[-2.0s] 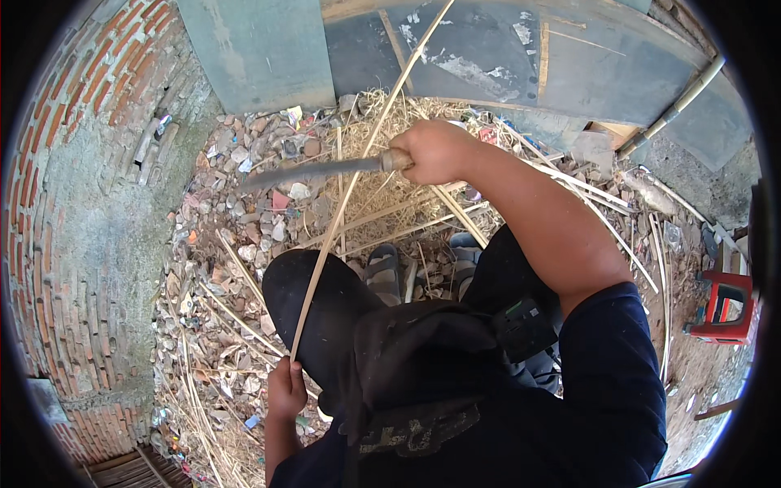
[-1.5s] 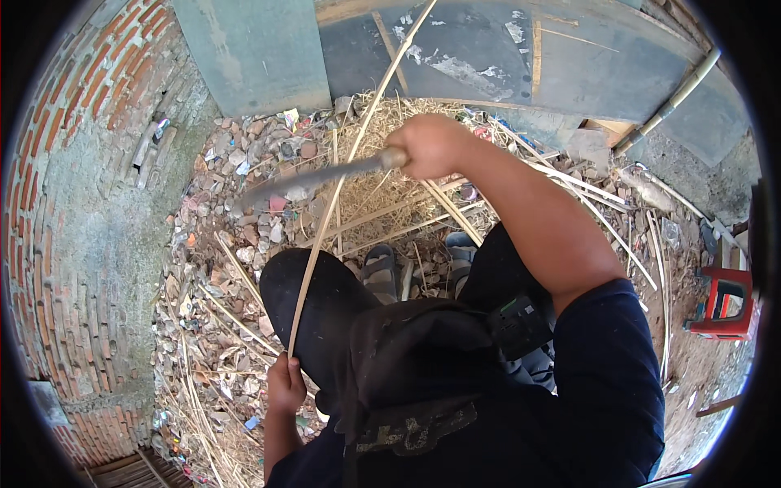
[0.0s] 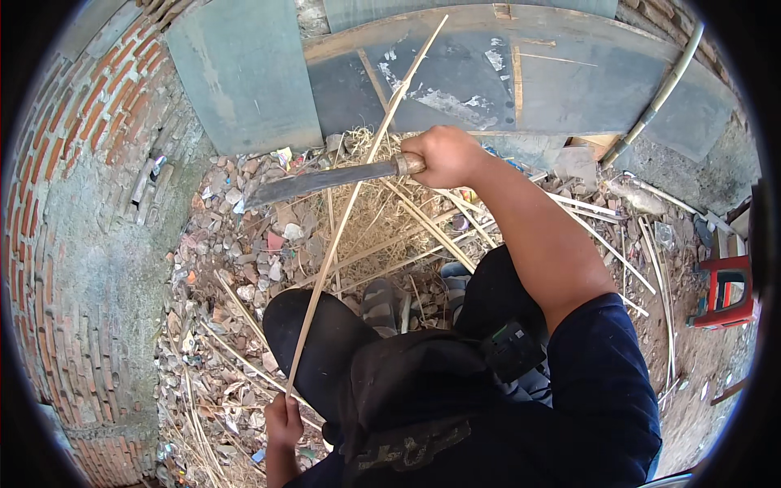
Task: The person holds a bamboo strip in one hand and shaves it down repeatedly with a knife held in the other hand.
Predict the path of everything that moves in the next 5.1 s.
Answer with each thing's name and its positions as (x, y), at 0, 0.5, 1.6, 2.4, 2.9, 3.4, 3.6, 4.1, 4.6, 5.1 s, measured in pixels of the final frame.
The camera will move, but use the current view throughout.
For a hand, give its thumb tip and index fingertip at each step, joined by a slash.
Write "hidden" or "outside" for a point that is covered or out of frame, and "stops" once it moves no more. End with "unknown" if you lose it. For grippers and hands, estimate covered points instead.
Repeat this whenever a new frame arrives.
long pale bamboo strip: (351, 203) (339, 209) (329, 203) (347, 213) (344, 217) (348, 219) (339, 217) (335, 221) (328, 216) (337, 216)
long knife with wooden handle: (342, 176) (373, 108) (336, 171) (330, 194) (359, 143) (343, 159) (319, 194) (316, 223) (324, 191) (327, 192)
right hand: (417, 171)/(415, 159) (433, 147)/(435, 135) (410, 183)/(410, 172) (404, 200)/(403, 192) (416, 174)/(419, 169) (415, 182)/(417, 176) (398, 196)/(399, 189) (391, 212)/(390, 205) (401, 199)/(401, 195) (404, 198)/(402, 191)

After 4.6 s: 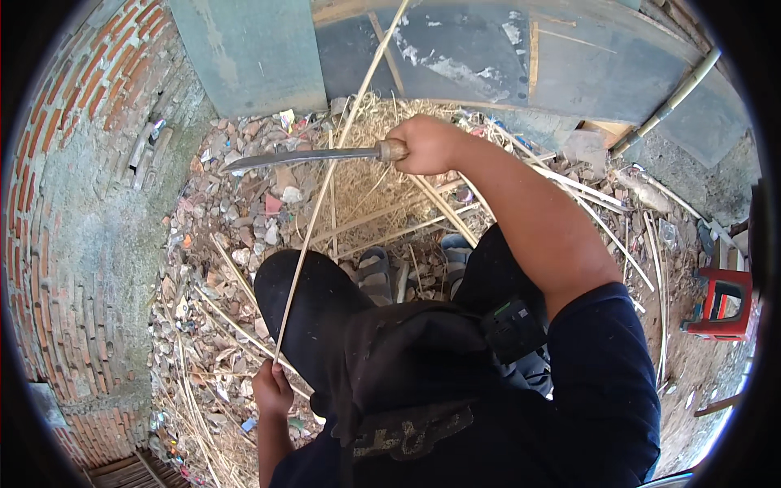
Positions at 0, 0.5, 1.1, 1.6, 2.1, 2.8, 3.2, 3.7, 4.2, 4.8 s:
long pale bamboo strip: (326, 182) (335, 182) (335, 188) (340, 183) (338, 179) (339, 171) (344, 178) (350, 185) (355, 179) (359, 179)
long knife with wooden handle: (322, 154) (325, 155) (319, 181) (337, 141) (343, 124) (322, 183) (339, 131) (354, 122) (366, 105) (393, 67)
right hand: (402, 165)/(403, 160) (406, 164)/(403, 157) (400, 174)/(400, 165) (412, 158)/(413, 154) (419, 143)/(419, 138) (396, 164)/(398, 159) (414, 145)/(414, 138) (419, 139)/(418, 134) (436, 131)/(432, 119) (444, 115)/(450, 101)

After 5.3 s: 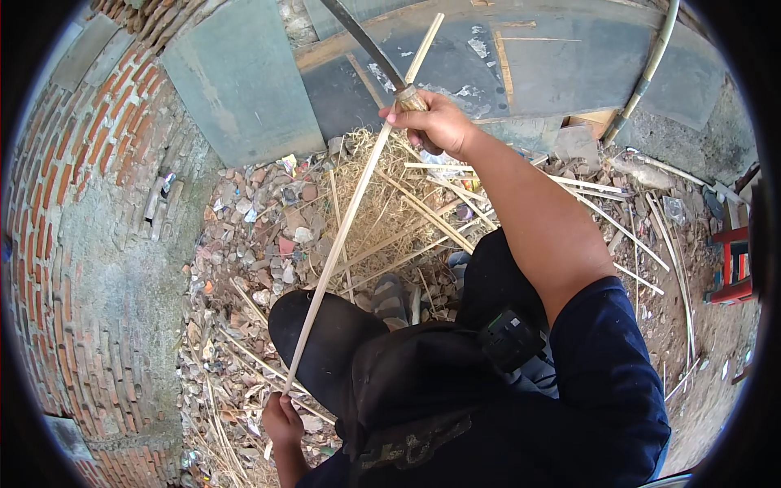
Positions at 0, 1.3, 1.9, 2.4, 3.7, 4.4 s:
long pale bamboo strip: (355, 201) (354, 208) (354, 224) (349, 213) (348, 222) (345, 210)
long knife with wooden handle: (377, 55) (329, 205) (343, 165) (325, 171) (345, 140) (313, 215)
left hand: (283, 394)/(286, 402) (309, 382)/(309, 398) (310, 382)/(309, 397) (313, 383)/(310, 397) (311, 383)/(307, 393) (312, 381)/(310, 390)
right hand: (390, 120)/(391, 117) (401, 190)/(395, 180) (411, 173)/(412, 164) (395, 175)/(396, 166) (401, 164)/(406, 148) (383, 192)/(383, 182)

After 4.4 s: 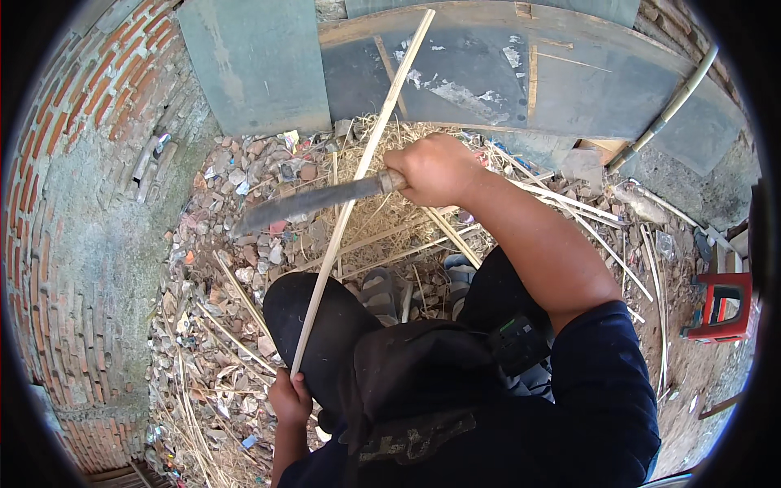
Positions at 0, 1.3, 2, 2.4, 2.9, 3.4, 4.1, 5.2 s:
long pale bamboo strip: (353, 195) (330, 203) (337, 208) (336, 203) (338, 204) (345, 197) (345, 206) (347, 196)
long knife with wooden handle: (326, 196) (308, 233) (320, 204) (322, 178) (315, 205) (328, 186) (359, 132) (364, 102)
right hand: (404, 184)/(405, 173) (386, 217)/(379, 212) (394, 206)/(390, 199) (395, 192)/(393, 185) (392, 203)/(389, 197) (405, 184)/(402, 179) (422, 158)/(422, 154) (437, 140)/(432, 131)

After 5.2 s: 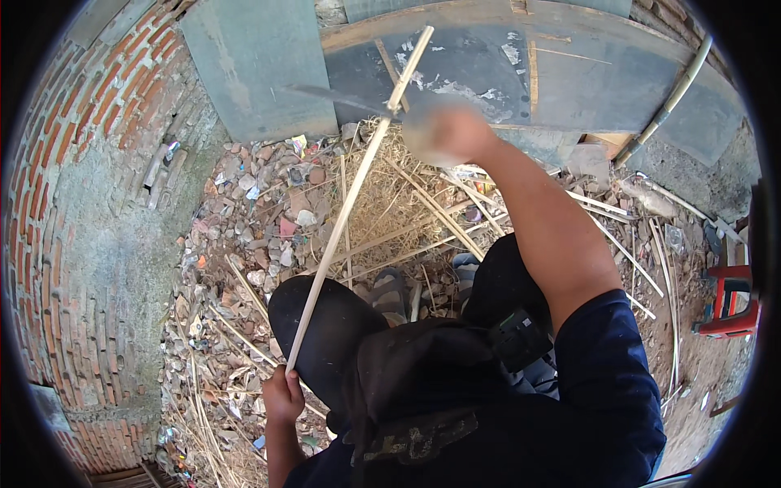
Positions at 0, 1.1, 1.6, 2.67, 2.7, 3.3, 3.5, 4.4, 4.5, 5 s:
long pale bamboo strip: (351, 198) (345, 200) (346, 207) (348, 209) (347, 209) (358, 209) (358, 212) (345, 206) stops
long knife with wooden handle: (364, 105) (334, 204) (328, 213) (344, 167) (341, 172) (342, 197) (364, 131) (343, 165) (363, 137) (363, 129)
left hand: (292, 370)/(291, 377) (298, 376)/(304, 392) (301, 375)/(301, 387) (299, 372)/(298, 383) stops
right hand: (437, 139)/(432, 130) (411, 193)/(407, 185) (403, 197)/(400, 191) (408, 179)/(409, 176) (408, 178)/(408, 175) (413, 180)/(413, 177) (423, 163)/(423, 161) (418, 180)/(418, 174) (425, 161)/(426, 155) (425, 159)/(424, 152)

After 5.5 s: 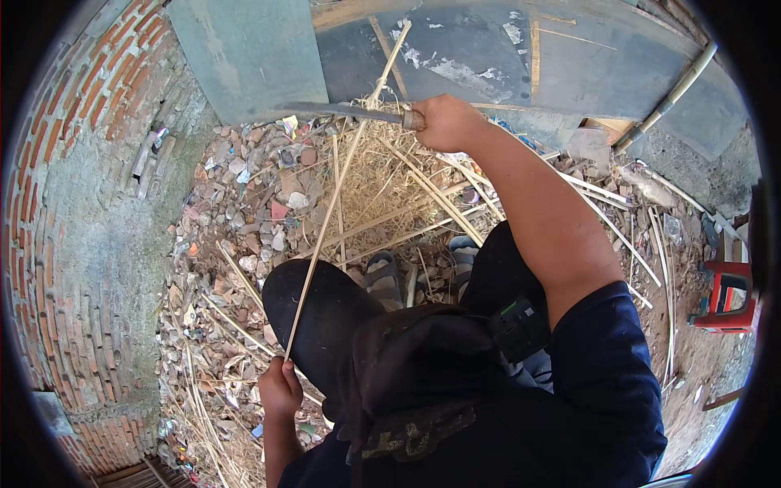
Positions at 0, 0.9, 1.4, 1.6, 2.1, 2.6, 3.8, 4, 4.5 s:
long knife with wooden handle: (356, 112) (375, 93) (369, 98) (333, 144) (349, 125) (357, 98) (361, 113) (357, 121) (368, 99)
right hand: (415, 124)/(419, 124) (433, 129)/(430, 124) (424, 138)/(426, 132) (411, 149)/(412, 140) (423, 136)/(421, 131) (425, 131)/(417, 126) (433, 132)/(432, 129) (432, 132)/(430, 127) (436, 121)/(431, 115)

